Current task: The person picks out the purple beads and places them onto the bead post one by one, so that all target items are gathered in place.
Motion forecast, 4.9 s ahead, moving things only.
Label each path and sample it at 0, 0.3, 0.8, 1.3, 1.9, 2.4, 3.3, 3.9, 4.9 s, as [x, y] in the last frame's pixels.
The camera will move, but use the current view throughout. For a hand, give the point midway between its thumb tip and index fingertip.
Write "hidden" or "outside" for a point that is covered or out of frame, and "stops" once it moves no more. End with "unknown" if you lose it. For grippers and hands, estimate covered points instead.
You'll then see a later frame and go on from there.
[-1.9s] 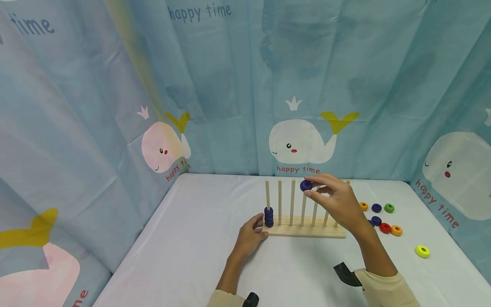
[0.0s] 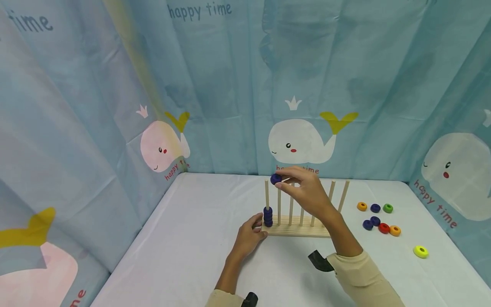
purple bead: [276, 179] [273, 179] [269, 181] [268, 179] [268, 206] stops
right hand: [273, 180] [269, 181] [265, 183] [263, 181] [265, 180] [280, 178] [327, 182] [350, 185] [363, 193]

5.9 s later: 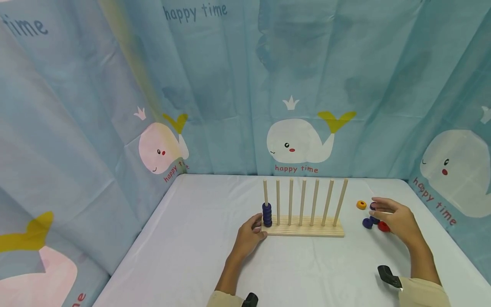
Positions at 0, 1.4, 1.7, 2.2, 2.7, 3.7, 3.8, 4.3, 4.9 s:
purple bead: [374, 219] [375, 219] [374, 219] [375, 216] [376, 204] [366, 190] [367, 188] [360, 183] [354, 177]
right hand: [370, 205] [374, 220] [374, 221] [374, 217] [376, 203] [366, 191] [366, 190] [359, 185] [354, 177]

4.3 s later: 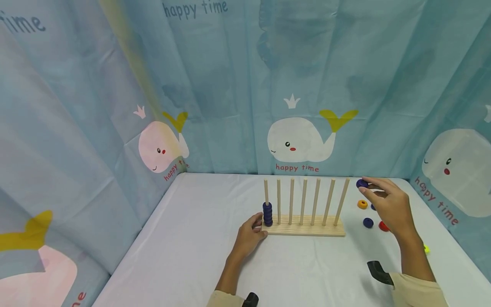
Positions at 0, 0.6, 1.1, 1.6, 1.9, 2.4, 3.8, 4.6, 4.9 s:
purple bead: [362, 183] [356, 176] [343, 173] [326, 175] [316, 176] [302, 176] [272, 180] [266, 178] [266, 178]
right hand: [361, 184] [356, 177] [342, 176] [324, 178] [314, 179] [299, 179] [268, 182] [262, 179] [262, 180]

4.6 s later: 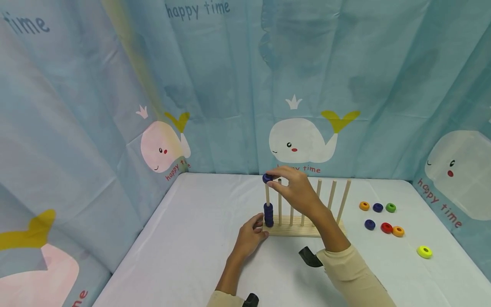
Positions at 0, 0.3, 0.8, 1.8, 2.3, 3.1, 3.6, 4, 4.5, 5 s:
purple bead: [268, 178] [267, 178] [268, 202] stops
right hand: [263, 180] [263, 181] [266, 181] [299, 180] [322, 183] [353, 187] [360, 189] [365, 192] [368, 199] [368, 208]

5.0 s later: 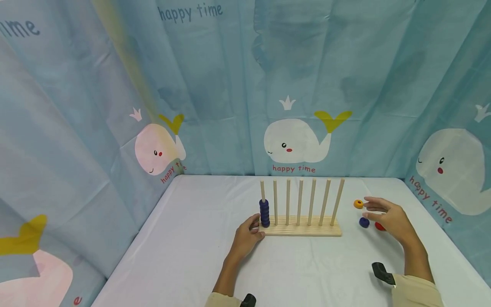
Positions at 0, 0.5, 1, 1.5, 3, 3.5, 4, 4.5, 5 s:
purple bead: [364, 223] [364, 223] [364, 222] [364, 220] [361, 198] [358, 192] [358, 182] [352, 176] [340, 173]
right hand: [362, 206] [363, 216] [361, 222] [360, 221] [360, 197] [356, 192] [356, 183] [352, 177] [339, 175]

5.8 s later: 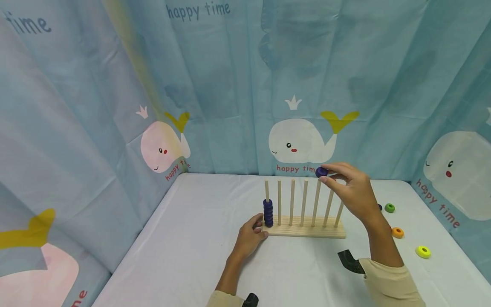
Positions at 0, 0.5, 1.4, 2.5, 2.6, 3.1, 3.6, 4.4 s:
purple bead: [321, 172] [307, 174] [288, 177] [270, 180] [270, 181] [267, 179] [266, 179] [267, 198]
right hand: [319, 175] [304, 177] [284, 178] [266, 182] [266, 182] [261, 181] [261, 181] [276, 178]

